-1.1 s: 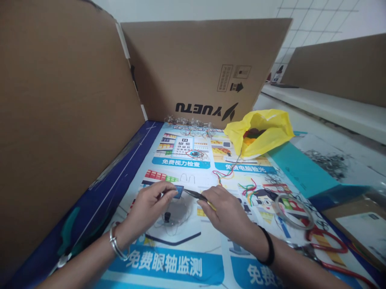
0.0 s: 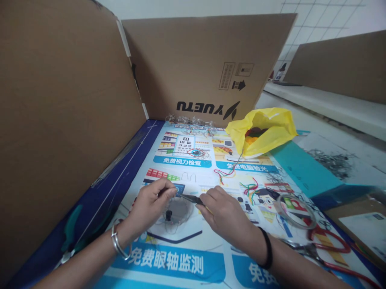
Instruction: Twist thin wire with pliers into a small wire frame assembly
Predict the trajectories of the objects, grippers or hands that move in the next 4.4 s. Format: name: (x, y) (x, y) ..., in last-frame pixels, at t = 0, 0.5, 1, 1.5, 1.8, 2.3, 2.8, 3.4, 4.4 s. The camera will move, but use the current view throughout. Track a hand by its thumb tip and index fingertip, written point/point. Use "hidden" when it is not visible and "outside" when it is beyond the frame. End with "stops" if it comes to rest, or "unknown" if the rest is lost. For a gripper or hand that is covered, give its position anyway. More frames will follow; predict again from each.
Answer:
left hand: (174, 189)/(173, 196) (177, 192)/(179, 195) (178, 193)/(175, 201) (170, 182)/(169, 191) (169, 183)/(171, 188) (168, 213)/(182, 190) (177, 202)/(181, 201) (175, 201)/(179, 204) (183, 202)/(181, 197)
right hand: (199, 205)/(203, 207) (199, 205)/(202, 205) (198, 207)/(202, 207) (202, 202)/(206, 203) (205, 200)/(209, 201) (205, 200)/(209, 200) (206, 200)/(210, 200) (201, 204)/(206, 202) (202, 199)/(206, 198)

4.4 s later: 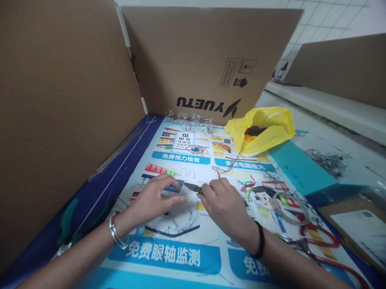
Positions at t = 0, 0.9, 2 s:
needle-nose pliers with yellow handles: (200, 189) (200, 197) (202, 200)
left hand: (182, 197)/(180, 192) (177, 188)/(181, 189) (178, 194)/(178, 201)
right hand: (201, 195)/(204, 193) (199, 202)/(201, 201) (203, 205)/(207, 205)

